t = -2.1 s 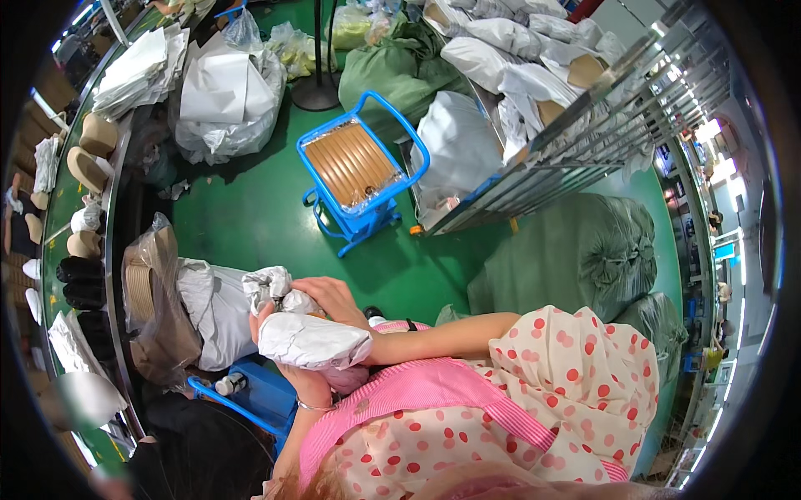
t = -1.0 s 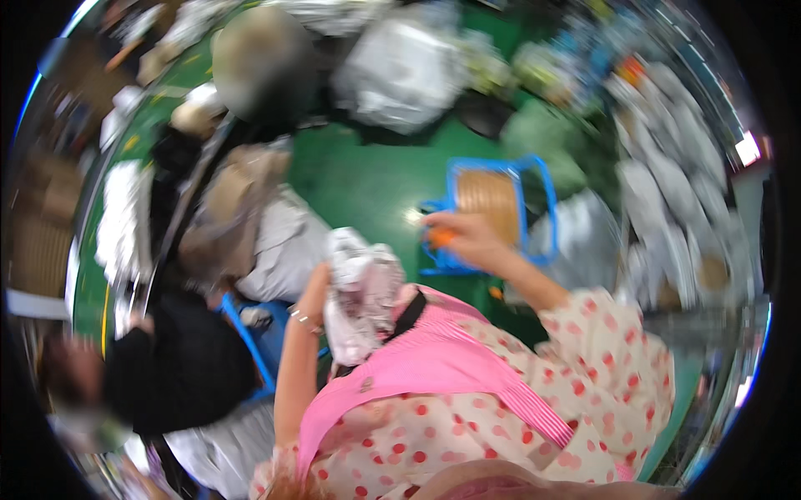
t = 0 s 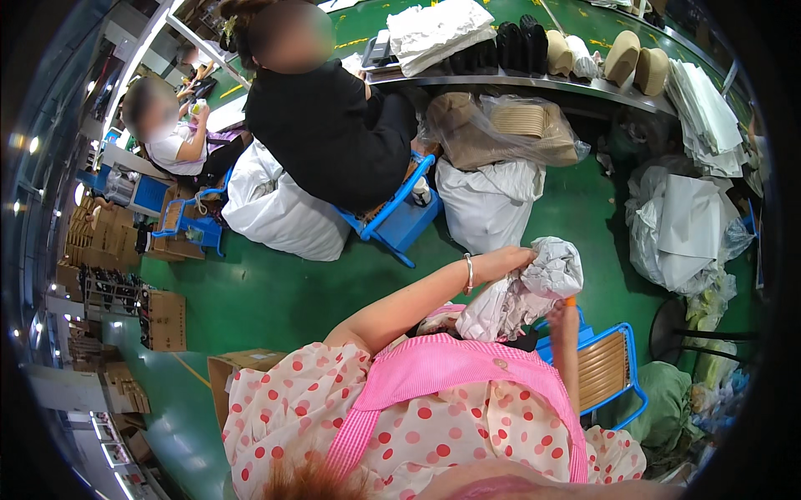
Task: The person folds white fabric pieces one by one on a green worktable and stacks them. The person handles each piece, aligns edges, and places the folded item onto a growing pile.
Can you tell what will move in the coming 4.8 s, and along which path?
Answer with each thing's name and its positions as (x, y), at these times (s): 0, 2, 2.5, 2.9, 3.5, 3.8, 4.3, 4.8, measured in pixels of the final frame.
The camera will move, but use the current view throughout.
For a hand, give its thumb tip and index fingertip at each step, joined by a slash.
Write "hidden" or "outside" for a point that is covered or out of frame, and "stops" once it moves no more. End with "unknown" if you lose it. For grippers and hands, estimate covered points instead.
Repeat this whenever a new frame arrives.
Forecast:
bunch of crumpled white paper shoe stuffers: (526, 290) (600, 144) (600, 111) (602, 101) (582, 107) (576, 106) (611, 96) (610, 87)
left hand: (534, 256)/(532, 275) (588, 115)/(593, 122) (585, 90)/(588, 91) (586, 76)/(591, 80) (559, 90)/(564, 92) (564, 93)/(558, 91) (594, 84)/(593, 84) (594, 79)/(590, 78)
right hand: (564, 290)/(551, 282) (614, 134)/(602, 127) (608, 96)/(593, 99) (610, 87)/(595, 98) (584, 85)/(572, 103) (572, 80)/(565, 97) (582, 70)/(578, 85) (601, 66)/(580, 68)

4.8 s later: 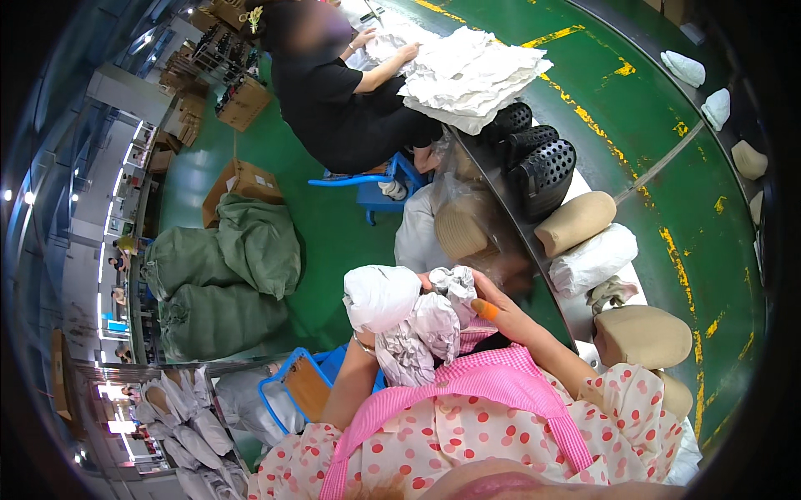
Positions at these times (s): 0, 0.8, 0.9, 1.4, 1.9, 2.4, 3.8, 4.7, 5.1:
bunch of crumpled white paper shoe stuffers: (411, 319) (398, 324) (394, 321) (399, 309) (374, 316) (359, 334) (453, 306) (439, 310) (545, 340)
left hand: (414, 291)/(428, 286) (358, 289)/(389, 278) (356, 286)/(387, 275) (358, 293)/(378, 275) (353, 330)/(336, 301) (350, 314)/(353, 305) (457, 268)/(481, 273) (418, 260)/(459, 278) (522, 266)/(564, 279)
right hand: (467, 301)/(458, 268) (443, 321)/(451, 276) (439, 321)/(447, 275) (427, 296)/(439, 257) (412, 301)/(413, 261) (400, 326)/(396, 279) (502, 306)/(501, 283) (450, 361)/(496, 327) (550, 416)/(614, 395)

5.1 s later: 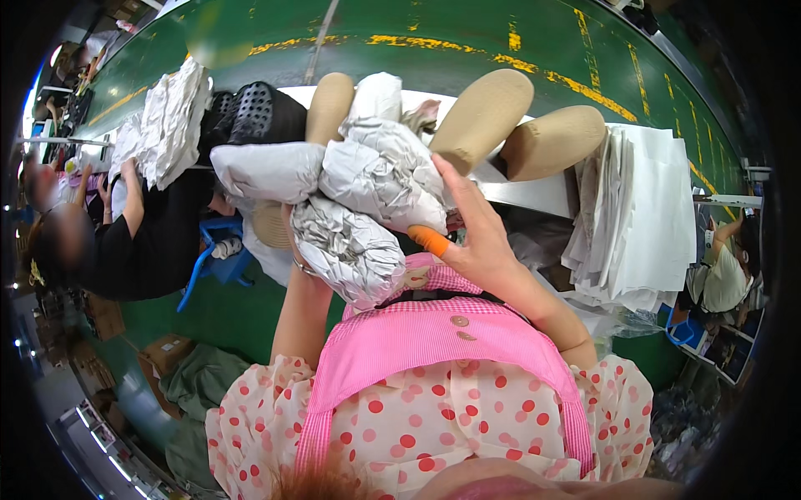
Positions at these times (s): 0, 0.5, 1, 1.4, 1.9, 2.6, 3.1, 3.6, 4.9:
bunch of crumpled white paper shoe stuffers: (344, 200) (448, 25) (470, 43) (511, 72) (501, 17) hidden hidden hidden hidden
stack of tan cardboard shoe inserts: (482, 119) (482, 119) (482, 119) (482, 119) (482, 119) (482, 119) (508, 130) (544, 92) (544, 92)
stack of tan cardboard shoe inserts: (553, 141) (553, 141) (553, 141) (553, 141) (553, 141) (553, 141) (560, 157) (596, 105) (596, 105)
white paper sheet: hidden hidden hidden hidden hidden hidden hidden (613, 315) (617, 290)
left hand: (284, 182)/(324, 154) outside (447, 17)/(468, 22) (496, 45)/(518, 54) outside/(506, 1) (521, 23)/(520, 33) (522, 94)/(508, 76) (597, 108)/(587, 69) (634, 264)/(627, 266)
right hand: (422, 235)/(441, 159) (527, 73)/(547, 24) (547, 55)/(549, 42) (596, 109)/(598, 94) (607, 168)/(610, 155) (605, 162)/(609, 146) (594, 153)/(602, 132) (637, 339)/(643, 333) (585, 329)/(568, 338)

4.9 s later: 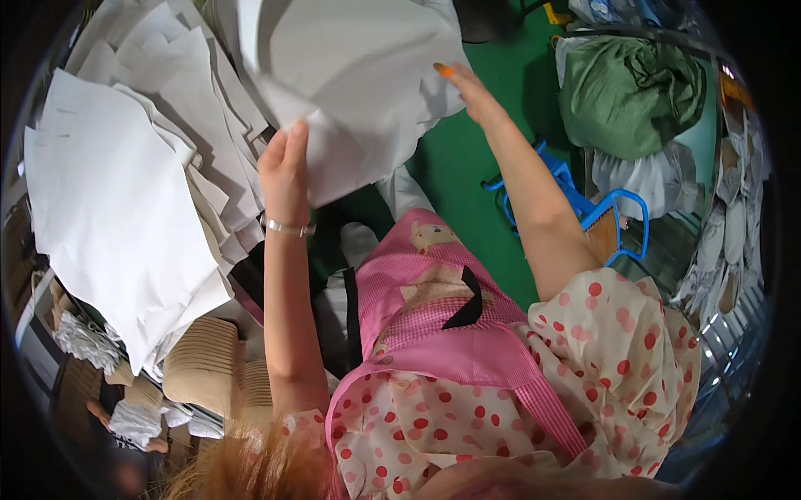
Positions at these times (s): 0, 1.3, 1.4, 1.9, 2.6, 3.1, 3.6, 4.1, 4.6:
white paper sheet: (357, 87) (572, 256) (575, 221) (512, 267) (266, 400) (274, 452) (317, 471) (399, 457) (324, 437)
white paper sheet: (357, 87) (537, 183) (535, 151) (487, 172) (244, 305) (227, 417) (223, 435) (209, 279) (175, 391)
left hand: (297, 121)/(310, 131) (462, 257)/(436, 197) (447, 220)/(434, 186) (386, 235)/(403, 226) (222, 373)/(223, 354) (255, 424)/(258, 409) (313, 484)/(306, 481) outside (278, 432)/(280, 425)
right hand: (435, 69)/(449, 66) (414, 195)/(419, 169) (398, 194)/(407, 177) (372, 197)/(373, 211) (212, 349)/(224, 350) (250, 412)/(253, 413) (185, 473)/(183, 470) (67, 276)/(66, 287) unknown

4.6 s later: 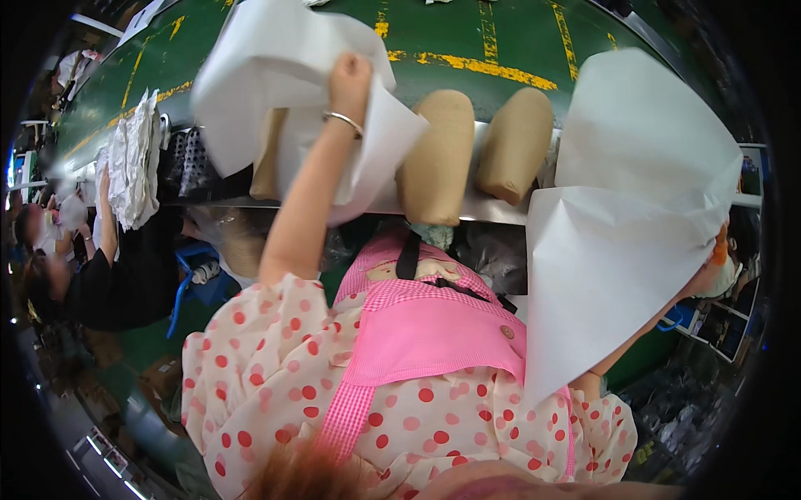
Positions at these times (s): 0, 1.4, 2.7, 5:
white paper sheet: (300, 100) (393, 127) stops
white paper sheet: (622, 212) (619, 183) (596, 198) (710, 305)
left hand: (364, 57)/(363, 66) (517, 44)/(559, 94) (552, 220)/(539, 181) (697, 101)/(710, 107)
right hand: (705, 236)/(710, 209) (696, 239)/(693, 216) (629, 250)/(622, 247) (709, 339)/(717, 342)

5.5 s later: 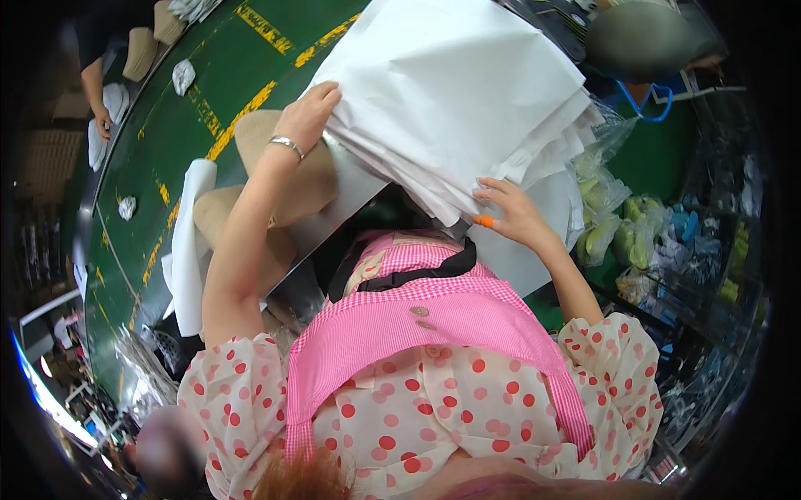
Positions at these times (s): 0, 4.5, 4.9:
white paper sheet: (190, 247) hidden (427, 4)
white paper sheet: (448, 94) (509, 102) hidden
left hand: (323, 108)/(337, 97) (213, 182)/(179, 153) outside/(314, 11)

